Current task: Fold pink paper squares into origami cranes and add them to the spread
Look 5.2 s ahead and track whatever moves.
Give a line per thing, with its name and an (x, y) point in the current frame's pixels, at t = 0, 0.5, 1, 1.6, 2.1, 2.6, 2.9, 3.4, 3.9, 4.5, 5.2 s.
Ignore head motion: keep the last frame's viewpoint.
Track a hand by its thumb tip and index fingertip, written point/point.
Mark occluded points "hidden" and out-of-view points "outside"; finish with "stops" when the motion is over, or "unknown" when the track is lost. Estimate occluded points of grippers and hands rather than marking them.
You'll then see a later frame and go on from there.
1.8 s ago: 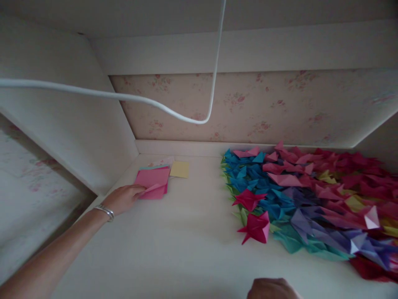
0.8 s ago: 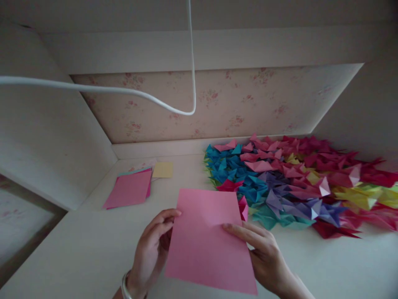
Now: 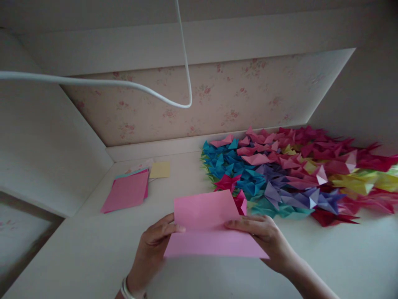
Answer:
pink origami paper square: (210, 228) (210, 224) (209, 236) (211, 243) (211, 248) (209, 259) (210, 261) (209, 260) (203, 248) stops
left hand: (183, 238)/(185, 231) (184, 244)/(186, 216) (198, 239)/(199, 225) (198, 241)/(205, 225) (198, 241)/(206, 223) (198, 243)/(209, 225) (204, 248)/(210, 226) (204, 243)/(211, 223) (194, 234)/(198, 217) (192, 234)/(194, 213) (196, 235)/(200, 218)
right hand: (235, 228)/(222, 229) (230, 218)/(231, 226) (221, 224)/(220, 213) (218, 224)/(225, 242) (219, 222)/(226, 243) (216, 226)/(210, 231) (216, 223)/(215, 239) (216, 223)/(214, 236) (219, 219)/(215, 226) (216, 222)/(213, 234) (222, 218)/(220, 235)

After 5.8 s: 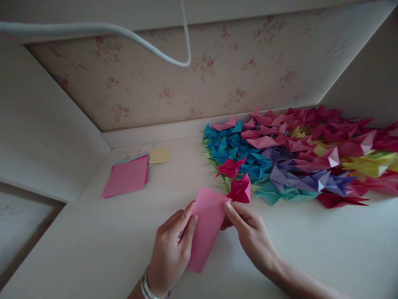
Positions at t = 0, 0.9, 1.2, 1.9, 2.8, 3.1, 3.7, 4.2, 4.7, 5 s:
pink origami paper square: (206, 227) (207, 229) (213, 222) (220, 219) (215, 218) (215, 218) (212, 217) (208, 214) (207, 212) (206, 211)
left hand: (195, 219)/(200, 203) (194, 220)/(199, 202) (197, 220)/(202, 205) (202, 227)/(209, 210) (200, 222)/(201, 227) (199, 221)/(199, 227) (195, 221)/(196, 227) (192, 219)/(193, 225) (189, 216)/(190, 218) (187, 215)/(188, 215)
right hand: (223, 202)/(221, 221) (219, 206)/(219, 226) (226, 200)/(225, 218) (241, 193)/(235, 205) (226, 201)/(231, 221) (223, 205)/(227, 223) (220, 208)/(224, 228) (213, 213)/(215, 235) (211, 217)/(216, 241) (209, 221)/(220, 246)

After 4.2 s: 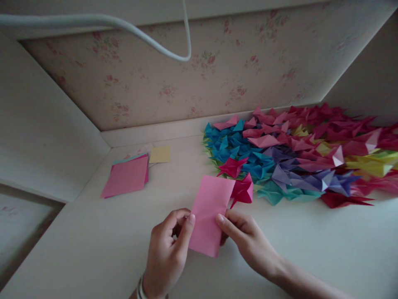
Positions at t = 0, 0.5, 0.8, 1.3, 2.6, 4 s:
pink origami paper square: (210, 214) (209, 213) (208, 211) (202, 207) (220, 197) (206, 212)
left hand: (194, 219)/(195, 225) (191, 216)/(192, 218) (189, 216)/(190, 216) (185, 215)/(186, 215) (214, 232)/(209, 260) (202, 230)/(211, 233)
right hand: (215, 213)/(217, 236) (213, 217)/(219, 242) (211, 221)/(222, 248) (208, 233)/(220, 258) (218, 215)/(224, 247) (226, 222)/(220, 237)

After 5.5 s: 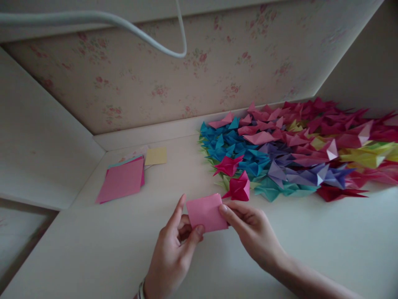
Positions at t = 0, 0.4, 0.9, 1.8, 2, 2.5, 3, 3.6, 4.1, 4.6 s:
pink origami paper square: (207, 213) (210, 213) (208, 214) (209, 215) (204, 214) (203, 211) (198, 209) stops
left hand: (199, 225)/(184, 195) (207, 226)/(208, 231) (207, 226)/(207, 235) (211, 228)/(212, 242) (209, 227)/(211, 241) (209, 224)/(212, 242) (205, 221)/(207, 236) (204, 221)/(206, 235) (204, 221)/(207, 236) (203, 219)/(204, 239)
right hand: (219, 207)/(214, 215) (222, 206)/(220, 219) (220, 206)/(218, 216) (220, 206)/(217, 212) (215, 212)/(211, 209) (217, 212)/(216, 218) (218, 214)/(217, 212) (215, 215)/(213, 209) (217, 212)/(212, 217) (223, 204)/(221, 204)

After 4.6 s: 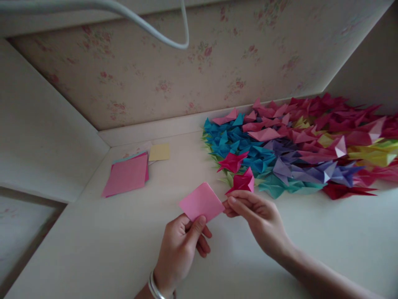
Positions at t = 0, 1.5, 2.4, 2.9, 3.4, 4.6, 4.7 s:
pink origami paper square: (202, 203) (217, 211) (194, 203) (203, 196) (206, 198) (201, 196) (200, 198)
left hand: (207, 214)/(208, 233) (204, 221)/(215, 210) (190, 205)/(180, 197) (191, 216)/(195, 213) (205, 217)/(206, 211) (199, 212)/(180, 191) (199, 211)/(179, 189)
right hand: (227, 200)/(225, 200) (229, 208)/(219, 208) (219, 228)/(210, 218) (224, 216)/(221, 217) (228, 211)/(225, 213) (221, 212)/(224, 210) (222, 213)/(224, 209)

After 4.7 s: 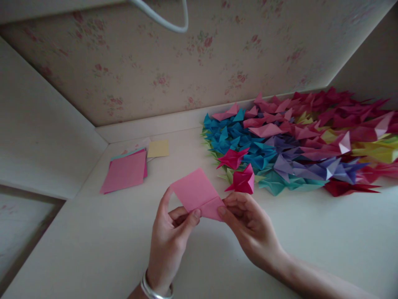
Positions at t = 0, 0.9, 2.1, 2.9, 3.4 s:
pink origami paper square: (199, 194) (208, 208) (200, 200) (199, 199) (204, 197)
left hand: (198, 207)/(177, 186) (206, 216)/(207, 231) (187, 204)/(188, 195) (187, 204)/(182, 193) (198, 216)/(202, 211)
right hand: (221, 209)/(224, 205) (207, 222)/(210, 199) (221, 227)/(223, 195) (217, 219)/(214, 222) (223, 205)/(221, 213)

